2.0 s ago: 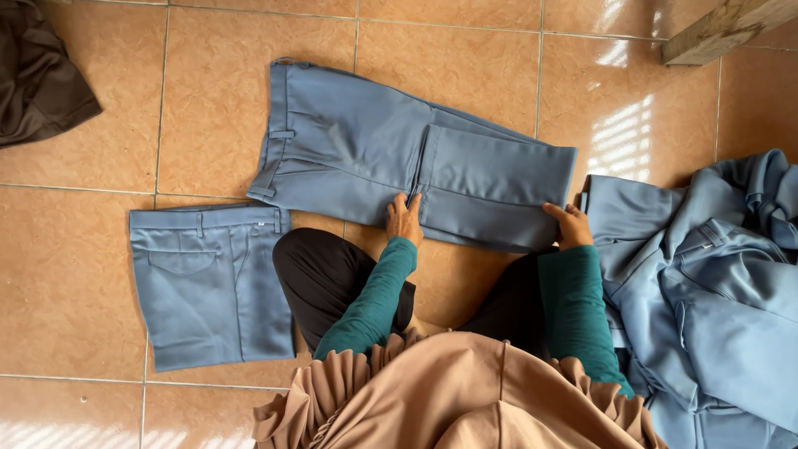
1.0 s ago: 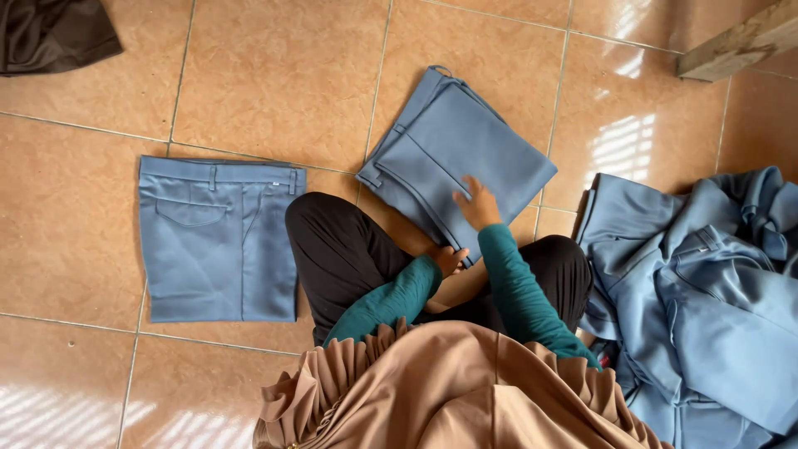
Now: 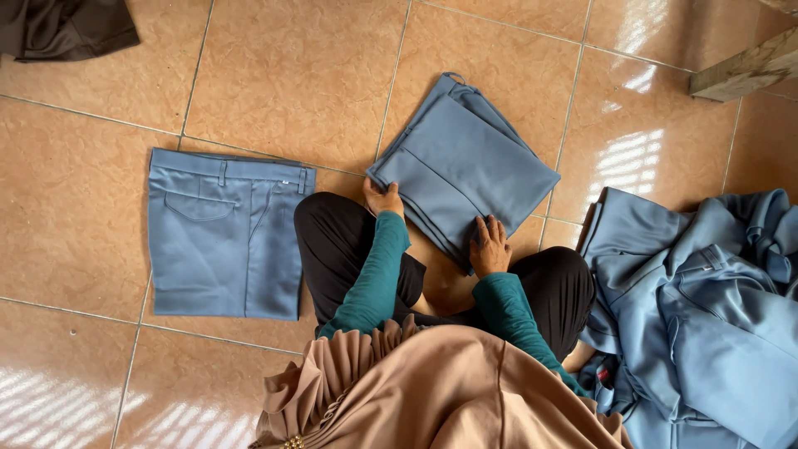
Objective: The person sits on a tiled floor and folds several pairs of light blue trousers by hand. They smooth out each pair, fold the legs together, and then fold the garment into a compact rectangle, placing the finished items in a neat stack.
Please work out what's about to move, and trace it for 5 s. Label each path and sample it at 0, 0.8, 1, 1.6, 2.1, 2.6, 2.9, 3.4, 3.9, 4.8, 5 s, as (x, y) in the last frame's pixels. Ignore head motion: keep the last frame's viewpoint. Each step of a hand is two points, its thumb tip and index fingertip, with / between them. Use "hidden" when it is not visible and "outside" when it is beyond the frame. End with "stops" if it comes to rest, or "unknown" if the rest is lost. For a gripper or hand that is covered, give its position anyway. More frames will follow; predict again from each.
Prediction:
light blue trousers: (463, 168) (472, 168) (466, 176) (461, 151) (463, 170) (462, 162) (460, 165) (460, 166) (460, 170) (472, 166) (470, 166)
left hand: (397, 180)/(367, 175) (416, 180)/(394, 176) (425, 193)/(397, 187) (508, 177)/(504, 150) (393, 186)/(386, 183) (392, 162)/(387, 166) (388, 191)/(383, 185) (376, 189)/(372, 189) (382, 212)/(375, 198) (417, 130)/(407, 128) (422, 142)/(399, 139)
right hand: (471, 242)/(478, 218) (446, 253)/(475, 217) (458, 264)/(476, 219) (479, 232)/(494, 214) (516, 233)/(521, 220) (496, 232)/(496, 233) (505, 229)/(506, 234) (515, 228)/(516, 232) (496, 264)/(502, 263) (541, 174)/(542, 177) (530, 177)/(540, 180)

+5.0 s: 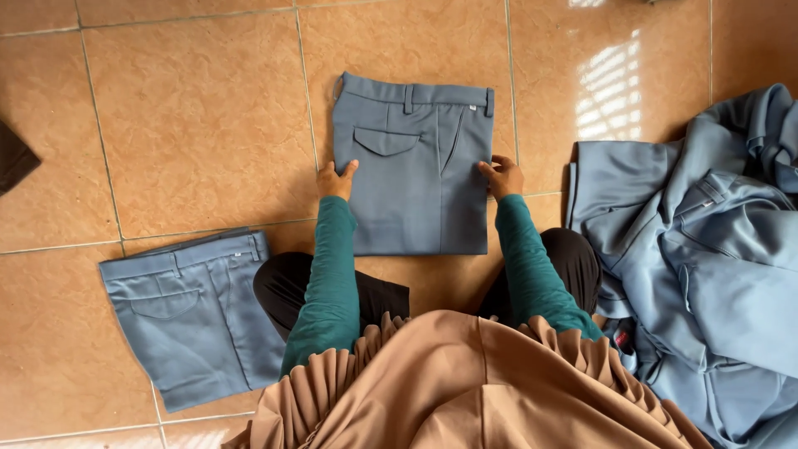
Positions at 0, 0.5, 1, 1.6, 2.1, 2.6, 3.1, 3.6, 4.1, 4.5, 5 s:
light blue trousers: (413, 168) (419, 167) (383, 168) (185, 293) (212, 316) (206, 316) (180, 309) (184, 302) (181, 291) stops
left hand: (355, 160)/(333, 162) (374, 173)/(352, 178) (327, 151)/(306, 153) (120, 311)/(110, 316) (156, 340)/(151, 346) (225, 316)/(182, 309) (196, 300)/(157, 286) (191, 295)/(156, 284) (230, 242)/(203, 242) (240, 230)/(212, 228) (417, 165)/(394, 150)
right hand: (477, 162)/(490, 158) (461, 172)/(475, 176) (415, 160)/(423, 152) (222, 284)/(223, 266) (257, 323)/(260, 300) (263, 329)/(283, 297) (222, 335)/(238, 296) (247, 290)/(256, 271) (260, 240)/(260, 208) (273, 231)/(274, 200) (456, 190)/(474, 166)

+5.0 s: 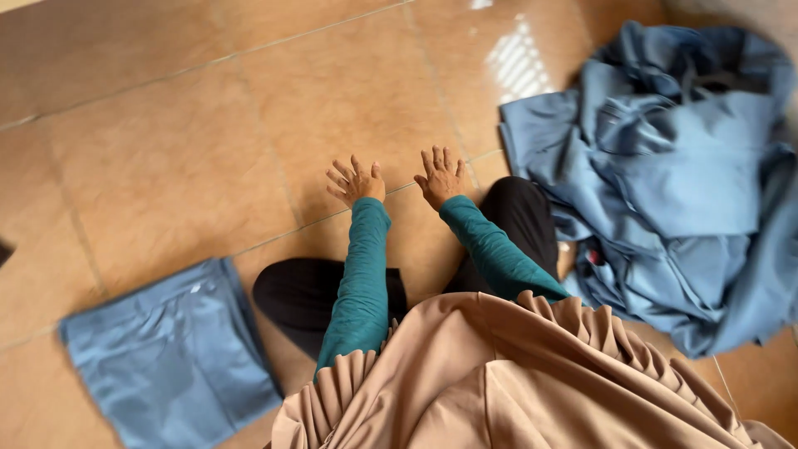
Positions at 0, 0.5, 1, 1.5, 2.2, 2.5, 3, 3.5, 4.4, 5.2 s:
light blue trousers: hidden hidden outside outside outside outside (795, 199) (712, 176) (524, 86) (430, 144)
left hand: (374, 163)/(351, 157) (528, 166)/(509, 147) (649, 195)/(641, 171) (742, 218)/(745, 197) (714, 176)/(718, 169) (723, 169)/(717, 169) (658, 149)/(668, 137) (587, 131)/(595, 116) (435, 136)/(422, 124) (353, 212)/(334, 206)
right hand: (414, 176)/(423, 152) (552, 176)/(565, 161) (672, 187)/(695, 175) (777, 212)/outside (702, 200)/(712, 190) (782, 199)/outside (672, 162)/(681, 152) (670, 193)/(693, 166) (523, 100)/(528, 76) (485, 162)/(495, 143)

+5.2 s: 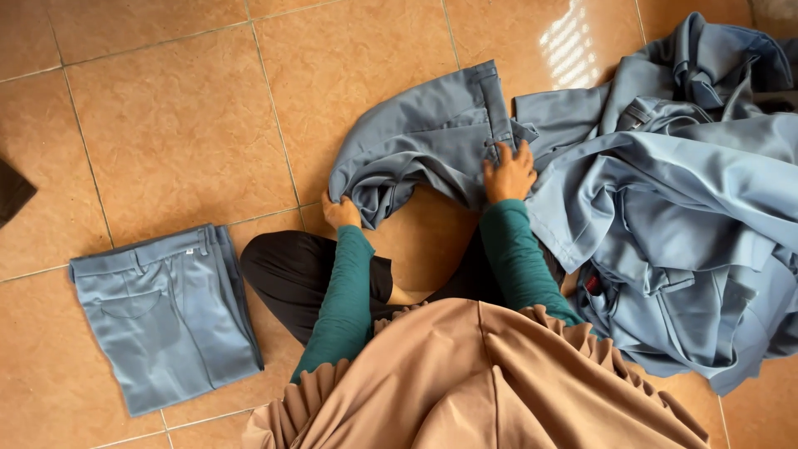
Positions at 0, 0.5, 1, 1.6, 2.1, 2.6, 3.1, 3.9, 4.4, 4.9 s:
light blue trousers: (426, 137) (432, 143) (387, 158) (413, 153) (427, 146) (392, 141) (345, 150) (326, 148) (317, 154) (289, 134)
left hand: (343, 195)/(325, 187) (373, 193)/(367, 173) (451, 224)/(452, 219) (375, 182)/(343, 170) (371, 169)/(362, 173) (296, 186)/(306, 188) (277, 189)/(295, 210) (245, 197)/(269, 188) (336, 166)/(345, 184) (254, 154)/(262, 178)
right hand: (484, 163)/(498, 145) (469, 166)/(482, 158) (425, 187)/(412, 186) (443, 147)/(440, 155) (416, 235)/(404, 227) (426, 180)/(424, 180) (418, 186)/(417, 189) (446, 169)/(454, 170) (412, 159)/(417, 123) (408, 132)/(407, 126)

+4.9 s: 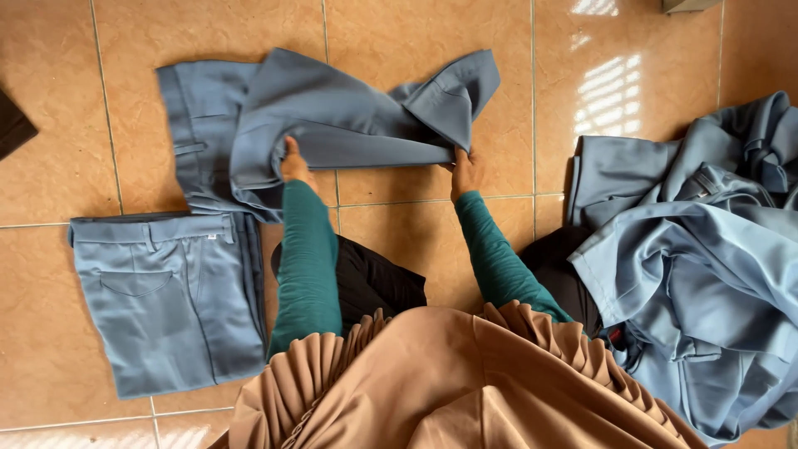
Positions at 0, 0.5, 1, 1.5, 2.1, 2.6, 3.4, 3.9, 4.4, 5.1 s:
light blue trousers: (330, 118) (323, 124) (337, 130) (341, 127) (338, 126) (336, 126) (337, 132) (378, 148) (424, 163) (365, 143)
left hand: (287, 130)/(287, 155) (264, 182)/(277, 181) (364, 189)/(364, 185) (368, 186)/(363, 187) (366, 192)/(362, 193) (359, 192)/(356, 193) (367, 184)/(350, 164) (436, 206)/(429, 182) (514, 220)/(509, 199) (407, 190)/(396, 181)
right hand: (458, 143)/(458, 136) (476, 172)/(480, 174) (519, 177)/(527, 173) (525, 181)/(527, 180) (505, 186)/(516, 184) (512, 186)/(521, 190) (486, 170)/(510, 160) (581, 205)/(583, 199) (624, 214)/(633, 197) (485, 200)/(486, 188)

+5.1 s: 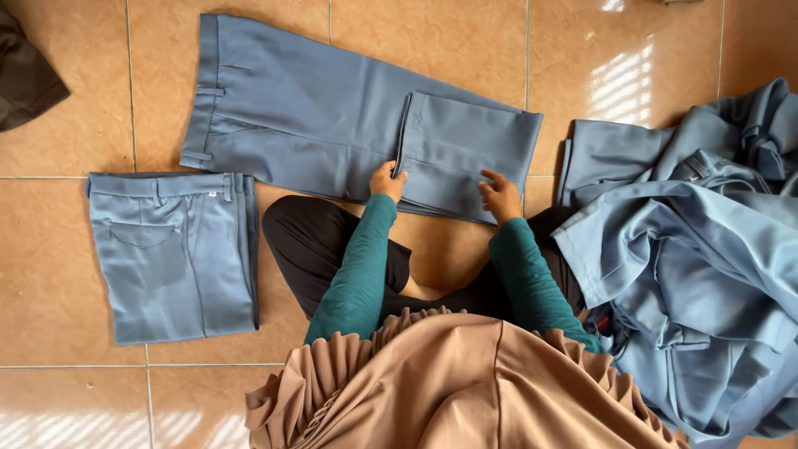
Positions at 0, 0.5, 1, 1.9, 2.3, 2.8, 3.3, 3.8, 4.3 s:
left hand: (407, 173)/(397, 164) (366, 171)/(358, 154) (376, 185)/(374, 164) (417, 135)/(401, 114) (438, 116)/(435, 89) (465, 154)/(465, 132) (449, 172)/(445, 148) (419, 176)/(406, 152) (407, 181)/(388, 160)
right hand: (480, 182)/(483, 172) (500, 182)/(509, 173) (522, 171)/(528, 174) (506, 141)/(525, 126) (498, 121)/(519, 102) (472, 142)/(493, 123) (451, 170)/(457, 148) (493, 173)/(510, 155) (493, 182)/(514, 166)

